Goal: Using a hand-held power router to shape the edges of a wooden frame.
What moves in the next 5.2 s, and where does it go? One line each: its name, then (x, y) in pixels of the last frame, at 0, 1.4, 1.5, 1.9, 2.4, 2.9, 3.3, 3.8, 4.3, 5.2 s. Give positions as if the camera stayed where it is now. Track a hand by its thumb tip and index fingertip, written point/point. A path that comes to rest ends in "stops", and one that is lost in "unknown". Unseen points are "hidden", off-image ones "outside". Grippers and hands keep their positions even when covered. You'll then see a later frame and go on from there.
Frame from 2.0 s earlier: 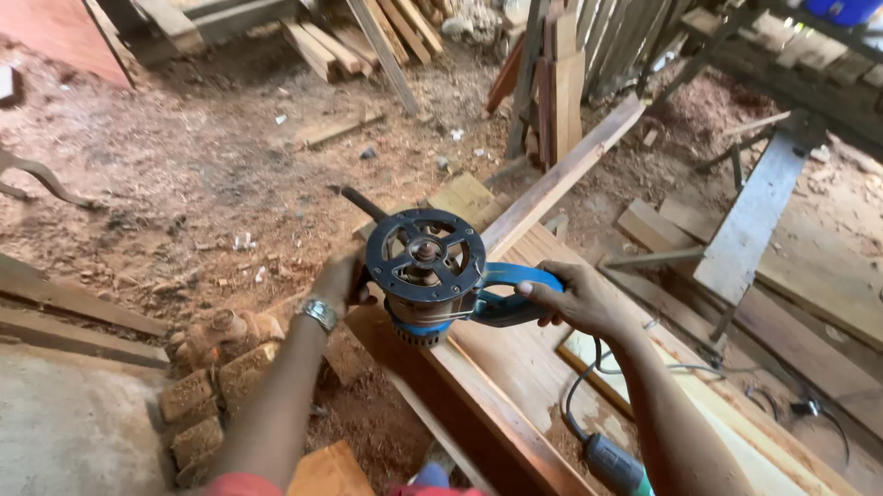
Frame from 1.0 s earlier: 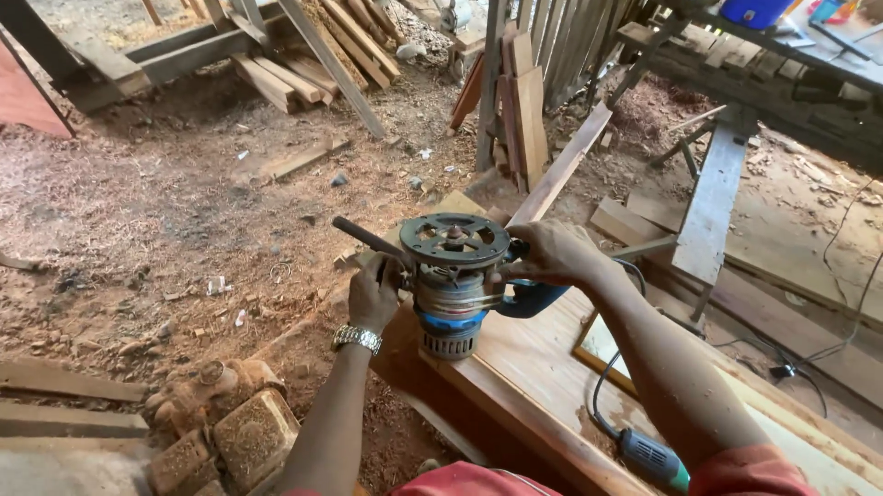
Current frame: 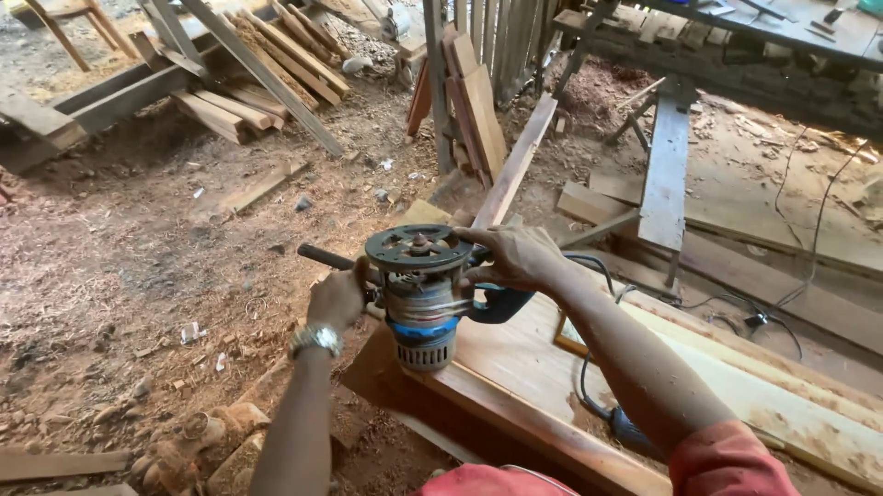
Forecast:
left hand: (363, 265)/(359, 308) (358, 289)/(366, 284) (358, 288)/(369, 284) (360, 287)/(368, 284) (361, 288)/(366, 283) (362, 289)/(368, 282) (361, 285)/(372, 281) (359, 271)/(371, 268) (356, 297)/(361, 277) (334, 276)/(362, 299)
right hand: (459, 292)/(459, 232) (458, 290)/(462, 239) (459, 291)/(462, 238) (458, 293)/(458, 238) (463, 292)/(458, 233) (461, 291)/(458, 234) (463, 292)/(458, 234) (444, 294)/(462, 246) (444, 299)/(459, 247) (440, 305)/(452, 245)

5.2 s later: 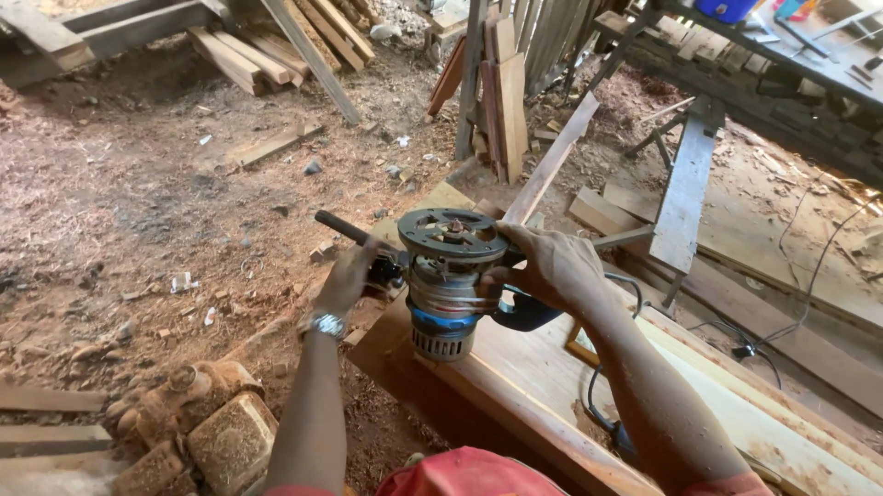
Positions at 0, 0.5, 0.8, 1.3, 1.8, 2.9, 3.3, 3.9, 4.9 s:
left hand: (370, 240)/(391, 267) (374, 252)/(392, 250) (365, 265)/(387, 252) (429, 316)/(391, 277) (455, 325)/(427, 284) (458, 330)/(410, 292) (436, 331)/(417, 285) (460, 333)/(416, 284) (479, 331)/(417, 291)

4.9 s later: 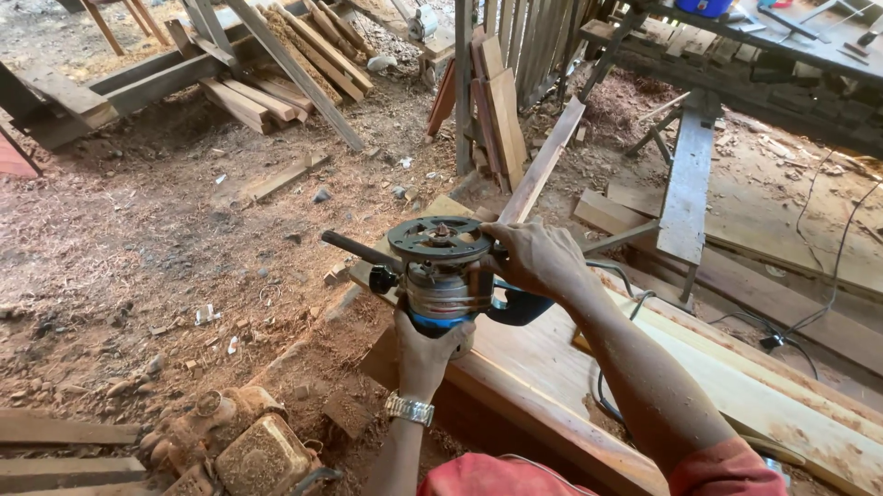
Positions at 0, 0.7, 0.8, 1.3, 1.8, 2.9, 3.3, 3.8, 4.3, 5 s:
left hand: (468, 326)/(411, 294) (465, 331)/(415, 281) (464, 332)/(418, 280) (461, 332)/(416, 276) (462, 329)/(422, 281) (460, 324)/(413, 273) (456, 327)/(413, 274) (459, 325)/(417, 277) (474, 315)/(408, 275) (430, 323)/(428, 278)

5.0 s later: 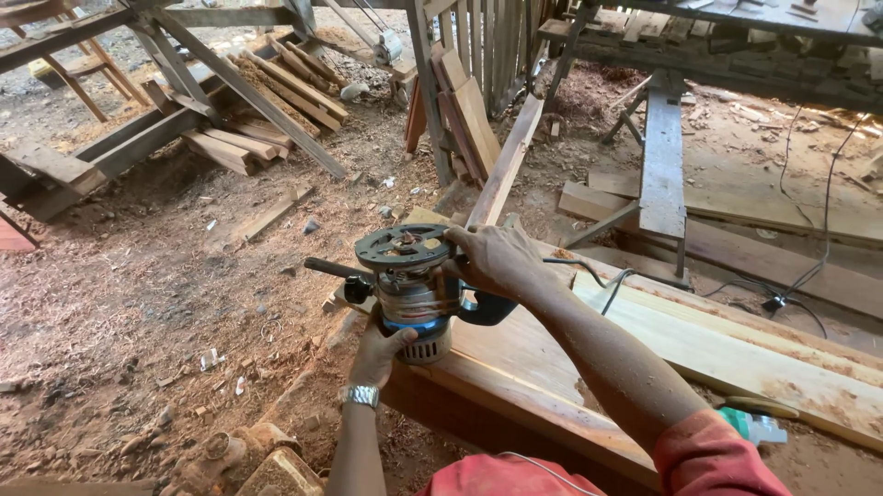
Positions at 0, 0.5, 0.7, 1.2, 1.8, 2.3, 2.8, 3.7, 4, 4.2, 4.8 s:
blue and silver power router: (415, 292) (415, 288) (423, 284) (429, 284) (428, 286) (430, 288) (423, 294) (431, 292) (442, 287) (443, 280) (447, 281)
left hand: (411, 336)/(407, 294) (450, 322)/(406, 299) (436, 326)/(385, 284) (457, 321)/(412, 282) (451, 331)/(409, 288) (438, 340)/(416, 285) (430, 334)/(415, 297) (459, 328)/(415, 296) (474, 317)/(412, 296) (477, 312)/(411, 292) (482, 311)/(415, 297)
right hand: (442, 266)/(452, 237) (445, 272)/(445, 238) (451, 264)/(458, 240) (461, 263)/(464, 234) (460, 267)/(467, 238) (469, 267)/(475, 235) (445, 273)/(455, 238) (471, 266)/(457, 228) (476, 262)/(461, 224) (478, 257)/(464, 220) (482, 262)/(466, 229)

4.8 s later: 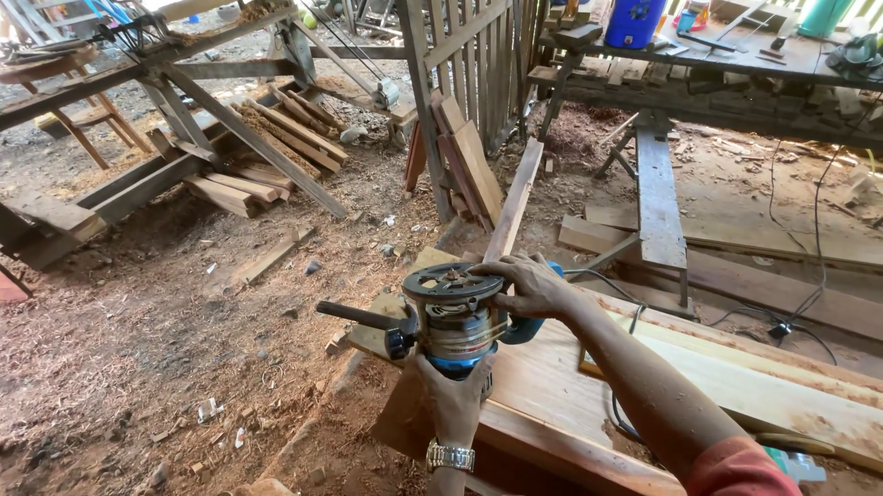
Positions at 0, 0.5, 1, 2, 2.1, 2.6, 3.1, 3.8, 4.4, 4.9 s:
blue and silver power router: (455, 327) (454, 330) (452, 337) (454, 339) (455, 338) (452, 336) (438, 334) (427, 338) (415, 342) (418, 341)
left hand: (493, 356)/(423, 343) (484, 362)/(421, 340) (459, 374)/(424, 345) (392, 343)/(382, 323) (390, 341)/(388, 325) (384, 336)/(386, 322) (374, 321)/(383, 313) (371, 323)/(394, 318) (366, 329)/(387, 318) (376, 327)/(393, 317)
right hand: (490, 306)/(473, 273) (489, 311)/(476, 280) (487, 314)/(475, 284) (485, 314)/(478, 271) (482, 312)/(478, 274) (486, 314)/(482, 282) (475, 291)/(480, 283) (492, 336)/(481, 306) (462, 342)/(456, 310) (468, 332)/(468, 306)

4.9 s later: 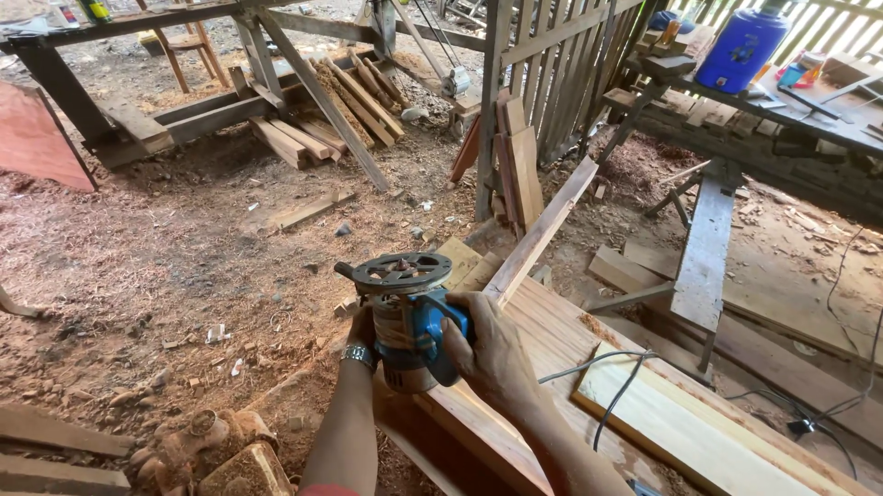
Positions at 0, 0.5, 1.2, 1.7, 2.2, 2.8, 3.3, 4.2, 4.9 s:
blue and silver power router: (408, 320) (406, 322) (421, 323) (430, 318) (431, 324) (435, 324) (435, 322) (426, 332) (438, 336)
left hand: (379, 297)/(397, 292) (364, 292)/(381, 299) (374, 274)/(384, 296) (371, 206)/(413, 225) (405, 232)/(427, 261) (425, 238)/(431, 260) (374, 234)/(385, 258) (384, 302)/(382, 301) (394, 295)/(404, 298)
right hand: (446, 322)/(455, 297) (451, 319)/(460, 298) (483, 314)/(490, 301) (478, 327)/(486, 309) (488, 327)/(496, 310) (489, 331)/(499, 312) (487, 335)/(495, 314) (499, 341)/(505, 320) (528, 338)/(531, 325)

